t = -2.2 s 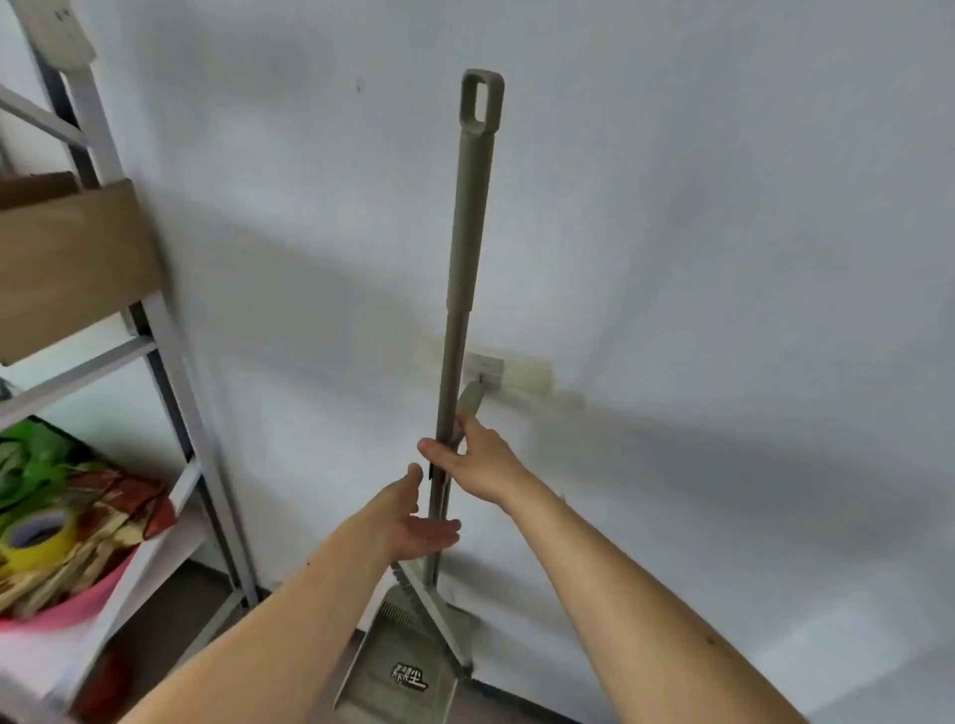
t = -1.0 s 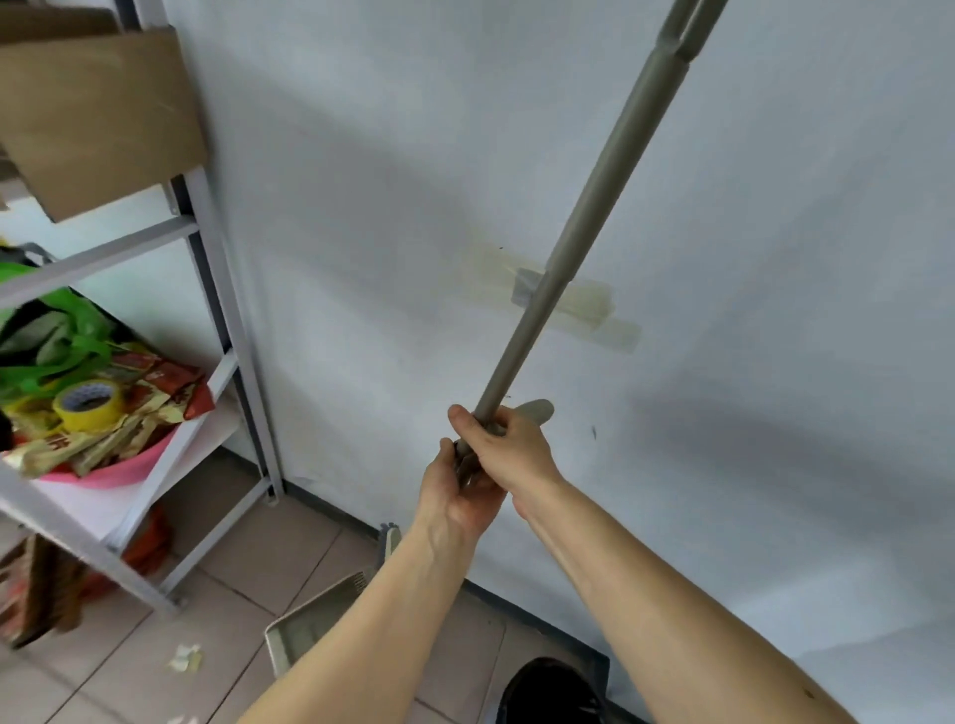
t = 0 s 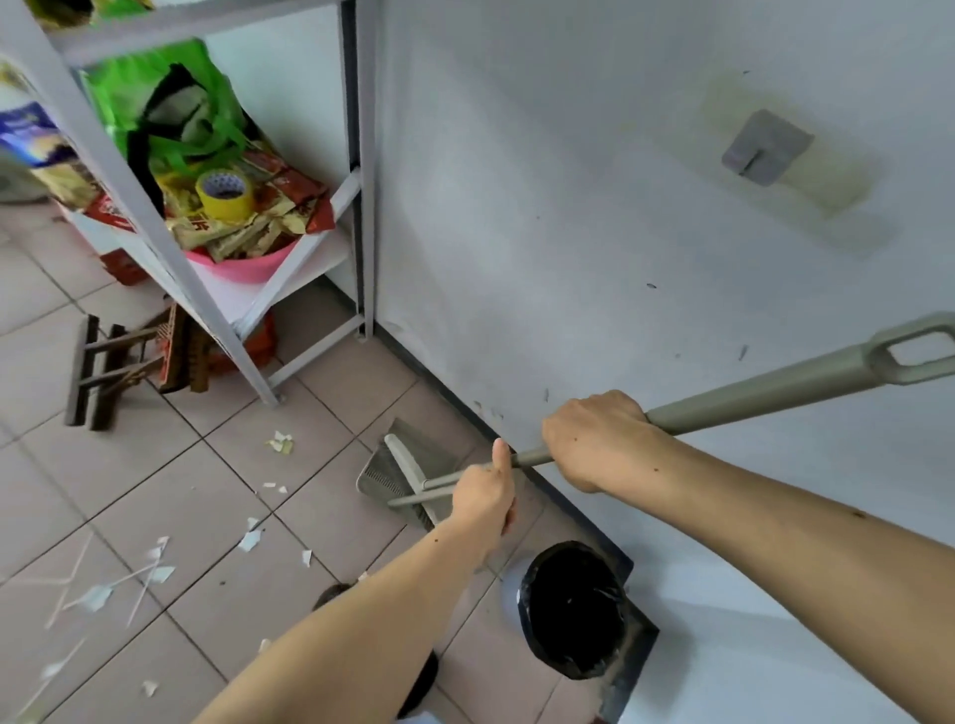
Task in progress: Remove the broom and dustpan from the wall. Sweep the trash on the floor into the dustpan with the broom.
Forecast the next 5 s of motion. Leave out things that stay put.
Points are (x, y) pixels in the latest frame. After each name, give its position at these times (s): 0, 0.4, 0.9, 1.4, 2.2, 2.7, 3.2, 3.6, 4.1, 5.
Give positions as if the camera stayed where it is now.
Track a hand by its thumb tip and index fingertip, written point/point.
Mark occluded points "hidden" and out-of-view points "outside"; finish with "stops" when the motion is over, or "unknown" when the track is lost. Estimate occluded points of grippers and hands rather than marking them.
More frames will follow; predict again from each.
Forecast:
grey-green broom: (560, 451) (528, 415) (457, 428) (357, 467) (320, 502) (311, 600) (314, 604) (365, 565) (375, 641) (370, 667)
grey-green long-handled dustpan: (403, 470) (412, 482) (338, 574) (230, 614) (238, 684) (236, 703) (238, 702) outside outside outside
left hand: (491, 437)/(509, 494) (376, 479)/(391, 535) (308, 597)/(301, 634) (167, 651)/(154, 719) outside outside outside outside outside outside
right hand: (583, 446)/(567, 450) (567, 384)/(569, 397) (491, 410)/(489, 411) (418, 454)/(424, 464) (367, 513)/(365, 518) (364, 591)/(373, 596) (375, 562)/(378, 560) (424, 555)/(432, 557) (422, 634)/(428, 643) (429, 648)/(437, 659)

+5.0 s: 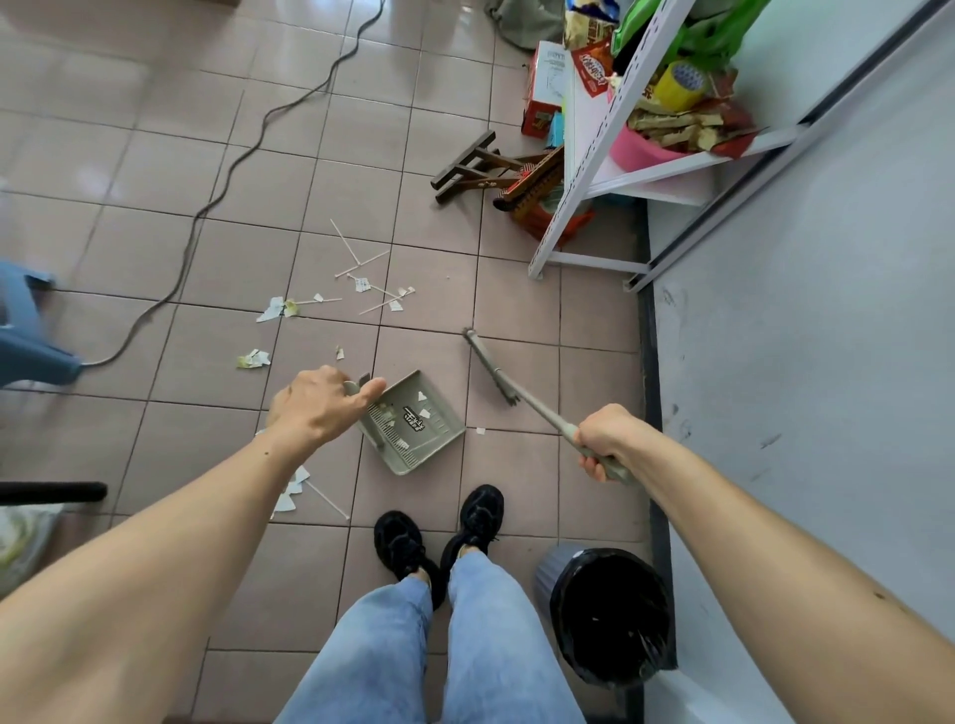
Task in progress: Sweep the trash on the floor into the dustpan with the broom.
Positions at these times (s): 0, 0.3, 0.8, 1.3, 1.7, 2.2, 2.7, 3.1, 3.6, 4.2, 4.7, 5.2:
grey-green broom: (540, 408) (517, 444) (474, 397) (463, 241) (444, 170) (433, 157) (479, 179) (489, 156) (482, 191) (470, 175) (377, 162) (361, 179)
grey-green long-handled dustpan: (412, 422) (411, 441) (399, 409) (388, 318) (398, 271) (409, 233) (434, 235) (441, 242) (442, 250) (432, 248) (395, 258) (399, 272)
white and yellow paper scraps and sticks: (346, 293) (346, 293) (346, 293) (346, 293) (346, 293) (346, 293) (396, 335) (402, 336) (405, 341) (398, 339) (380, 352) (391, 368)
left hand: (379, 375)/(351, 407) (392, 398)/(358, 428) (353, 366)/(340, 405) (333, 287)/(341, 339) (343, 249)/(357, 302) (367, 233)/(384, 275) (388, 220)/(404, 263) (395, 232)/(407, 277) (401, 245)/(414, 284) (385, 247)/(411, 287) (351, 269)/(376, 304) (372, 300)/(403, 326)
right hand: (586, 438)/(580, 453) (552, 479)/(546, 487) (524, 412)/(521, 428) (505, 256)/(504, 266) (487, 182)/(486, 190) (475, 162)/(473, 170) (510, 153)/(518, 163) (524, 106)/(516, 125) (521, 177)/(521, 187) (507, 125)/(499, 144) (420, 149)/(418, 160) (382, 146)/(385, 149)

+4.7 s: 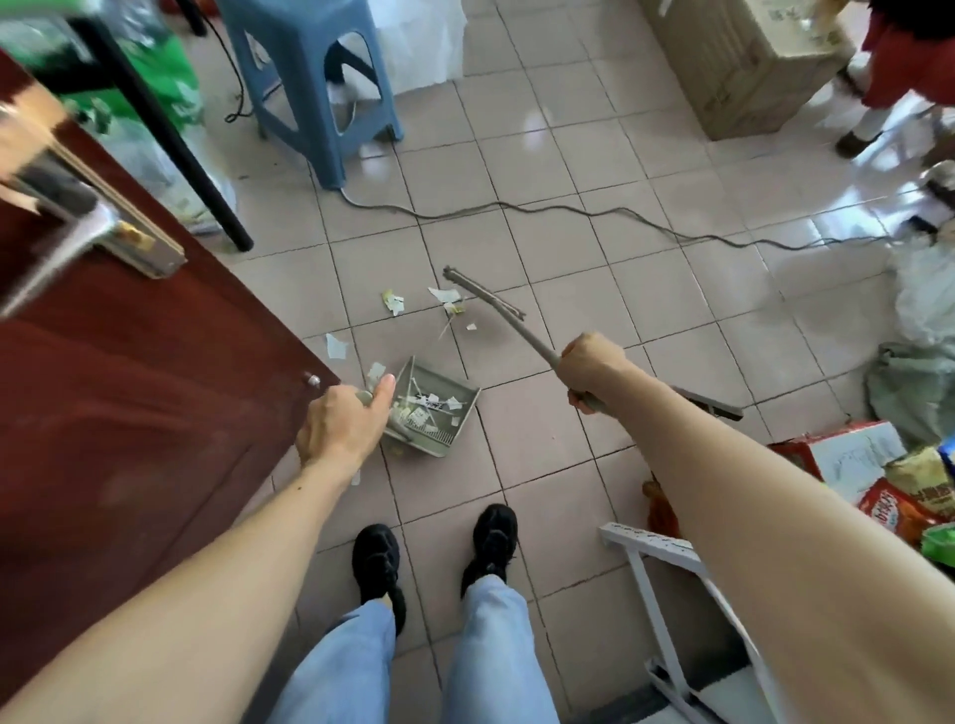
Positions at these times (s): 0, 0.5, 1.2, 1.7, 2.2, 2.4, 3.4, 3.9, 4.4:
grey-green broom: (533, 340) (514, 332) (507, 375) (446, 321) (427, 352) (419, 374) (243, 384) (190, 466) (152, 482)
grey-green long-handled dustpan: (431, 408) (424, 417) (408, 442) (348, 448) (339, 440) (342, 445) (120, 536) (59, 561) (42, 587)
white and yellow paper scraps and sticks: (425, 409) (414, 426) (404, 419) (361, 428) (356, 429) (356, 431) (237, 480) (211, 492) (207, 501)
left hand: (386, 373)/(375, 410) (368, 407)/(366, 448) (357, 422)/(359, 466) (288, 443)/(303, 494) (281, 437)/(296, 481) (278, 435)/(297, 482) (19, 546)/(56, 597) outside outside
right hand: (571, 378)/(564, 380) (562, 335)/(557, 341) (576, 347)/(563, 351) (499, 314)/(498, 326) (476, 338)/(483, 348) (470, 341)/(482, 351) (303, 385)/(304, 398) (256, 457)/(258, 469) (195, 448)/(221, 445)

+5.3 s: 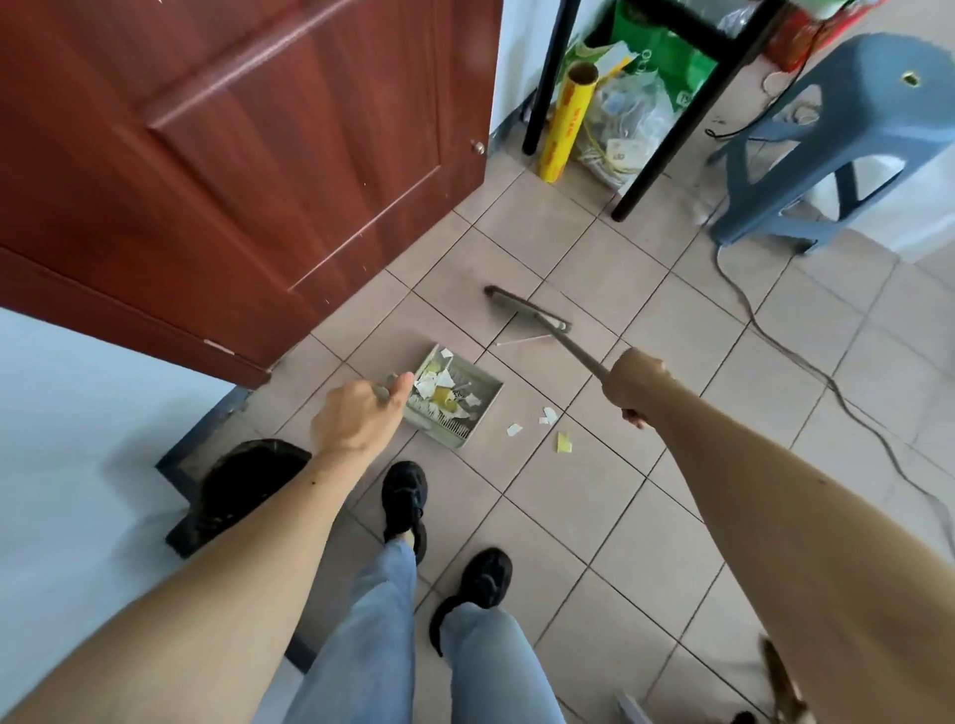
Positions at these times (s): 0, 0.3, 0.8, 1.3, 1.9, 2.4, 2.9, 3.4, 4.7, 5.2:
grey-green broom: (577, 351) (599, 412) (637, 450) (654, 495) (571, 536) (618, 545) (582, 508) (657, 510) (660, 522) (655, 386)
grey-green long-handled dustpan: (449, 397) (479, 414) (481, 434) (460, 483) (478, 489) (483, 491) (492, 470) (505, 458) (546, 481) (542, 400)
white and yellow paper scraps and sticks: (442, 394) (473, 412) (473, 425) (458, 476) (479, 484) (480, 486) (486, 465) (502, 453) (545, 472) (540, 393)
left hand: (403, 368)/(384, 426) (450, 368)/(429, 409) (450, 381)/(424, 425) (427, 401)/(389, 430) (469, 430)/(429, 456) (459, 428)/(425, 447) (462, 411)/(430, 433) (480, 404)/(440, 427) (500, 405)/(469, 425) (479, 352)/(451, 400)
right hand: (629, 386)/(627, 394) (656, 443)/(659, 459) (710, 476)/(700, 472) (705, 552)/(696, 563) (629, 594)/(615, 590) (686, 614)/(670, 602) (624, 551)/(622, 557) (726, 561)/(712, 565) (732, 594)/(709, 584) (738, 404)/(727, 414)

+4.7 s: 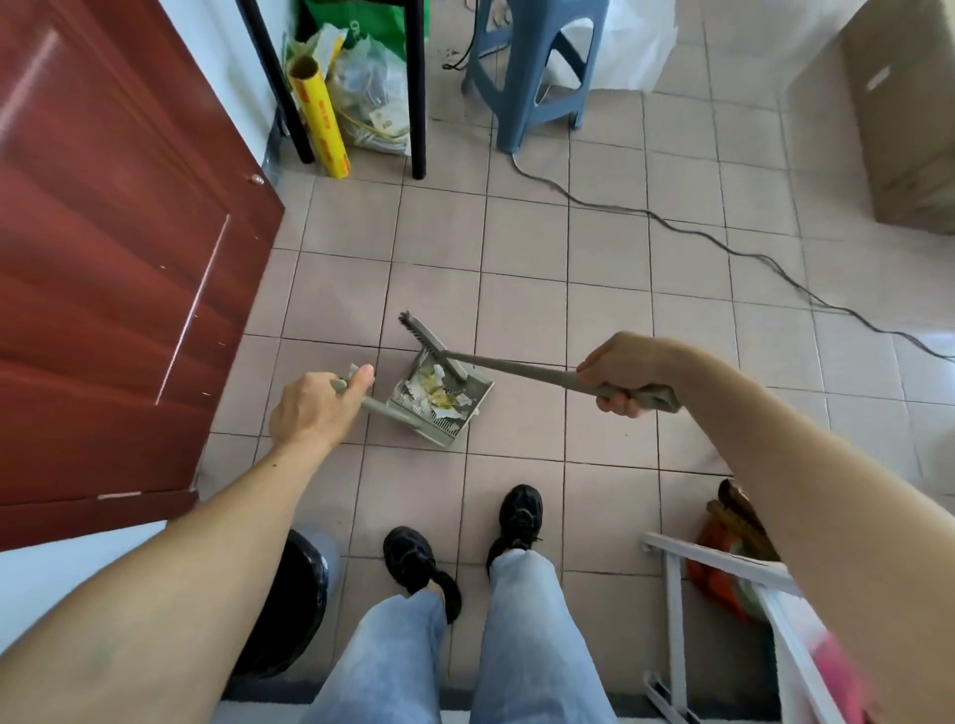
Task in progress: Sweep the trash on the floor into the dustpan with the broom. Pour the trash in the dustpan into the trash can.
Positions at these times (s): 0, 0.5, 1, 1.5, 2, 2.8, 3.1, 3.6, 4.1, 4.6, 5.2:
grey-green broom: (530, 372) (464, 278) (365, 233) (406, 232) (523, 242) (601, 209) (633, 224) (586, 207) (475, 135) (291, 189) (152, 231)
grey-green long-handled dustpan: (439, 399) (395, 340) (344, 327) (452, 325) (618, 332) (670, 308) (674, 305) (673, 315) (606, 287) (355, 391) (212, 462)
white and yellow paper scraps and sticks: (434, 393) (391, 336) (338, 327) (449, 329) (617, 336) (670, 311) (673, 308) (669, 317) (598, 286) (346, 387) (206, 439)
left hand: (364, 364)/(356, 396) (316, 332)/(325, 385) (258, 352)/(300, 402) (434, 380)/(487, 396) (642, 387)/(659, 402) (692, 340)/(719, 347) (692, 341)/(721, 344) (712, 352)/(741, 353) (671, 328)/(694, 336) (370, 388)/(413, 463) (318, 369)/(310, 382)
right hand: (594, 385)/(585, 391) (524, 256)/(523, 267) (402, 179)/(410, 191) (415, 192)/(429, 191) (538, 201)/(534, 211) (599, 158)/(600, 163) (629, 177)/(632, 180) (572, 146)/(565, 154) (462, 82)/(458, 99) (292, 120)/(290, 144) (147, 194)/(157, 184)

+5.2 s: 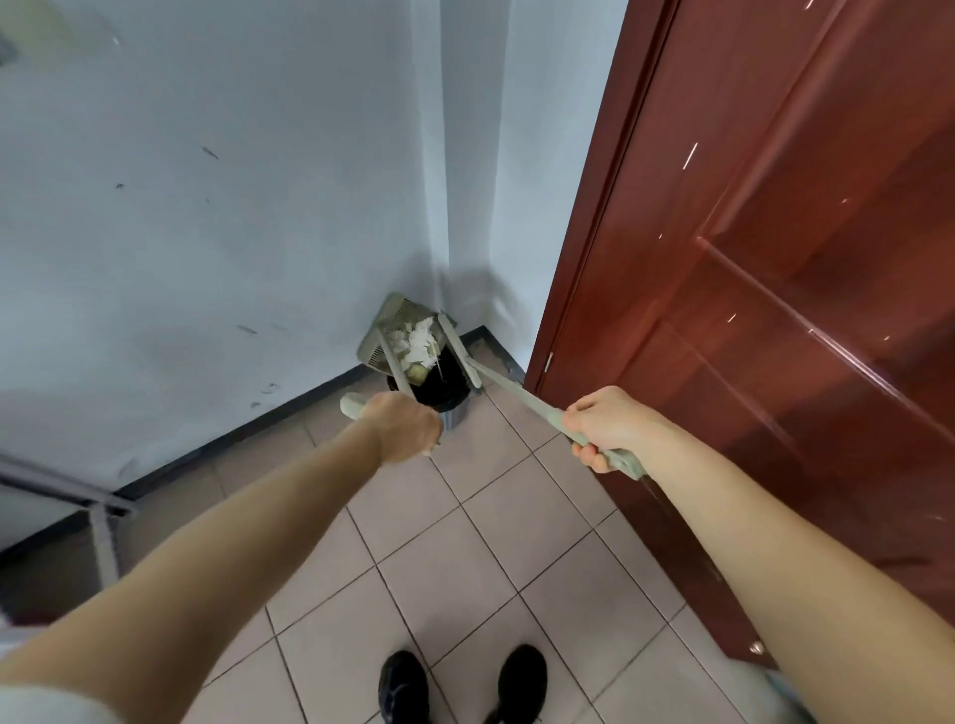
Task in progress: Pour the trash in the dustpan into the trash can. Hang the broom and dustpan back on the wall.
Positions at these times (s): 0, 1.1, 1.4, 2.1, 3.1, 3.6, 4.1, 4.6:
grey-green broom: (534, 403) (551, 397) (529, 355) (316, 330) (74, 267) (83, 172) (49, 115) (38, 121)
grey-green long-handled dustpan: (401, 340) (416, 349) (401, 356) (346, 495) (186, 470) (146, 360) (80, 276) (51, 250)
left hand: (409, 427)/(409, 418) (439, 410)/(425, 397) (416, 344)/(379, 315) (209, 296)/(196, 277) (161, 265)/(64, 140) (107, 163)/(53, 85) (82, 122)/(52, 62) (84, 143)/(57, 101)
right hand: (564, 421)/(566, 430) (586, 412)/(585, 426) (574, 355)/(555, 352) (277, 127)/(278, 244) outside outside/(4, 47) outside outside

